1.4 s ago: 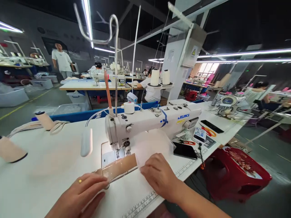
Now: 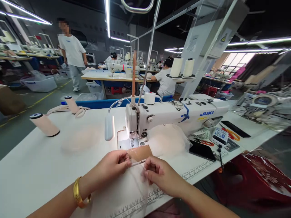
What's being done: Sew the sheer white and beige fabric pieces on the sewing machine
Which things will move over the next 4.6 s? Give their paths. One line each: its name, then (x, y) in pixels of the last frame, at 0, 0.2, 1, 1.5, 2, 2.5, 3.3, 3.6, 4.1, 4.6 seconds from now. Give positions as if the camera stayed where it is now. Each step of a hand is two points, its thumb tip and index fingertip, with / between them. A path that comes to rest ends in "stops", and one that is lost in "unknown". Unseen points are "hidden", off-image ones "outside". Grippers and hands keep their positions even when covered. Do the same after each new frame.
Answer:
sheer white fabric piece: (125, 191) (130, 186) (124, 182) (129, 183) (132, 182) (132, 182) (132, 181) (133, 182) (135, 173) (135, 170)
left hand: (134, 162)/(127, 166) (136, 160)/(129, 167) (131, 161)/(126, 169) (132, 156)/(129, 162) (132, 156)/(127, 160) (133, 157)/(127, 162) (131, 156)/(127, 163) (129, 154)/(130, 158) (129, 154)/(134, 157) (130, 152)/(133, 155)
right hand: (143, 171)/(147, 171) (139, 171)/(141, 159) (130, 159)/(135, 163) (132, 156)/(133, 156) (133, 155)/(135, 159) (134, 155)/(136, 160) (136, 154)/(137, 158) (138, 151)/(137, 154) (140, 150)/(136, 155) (142, 148)/(135, 149)

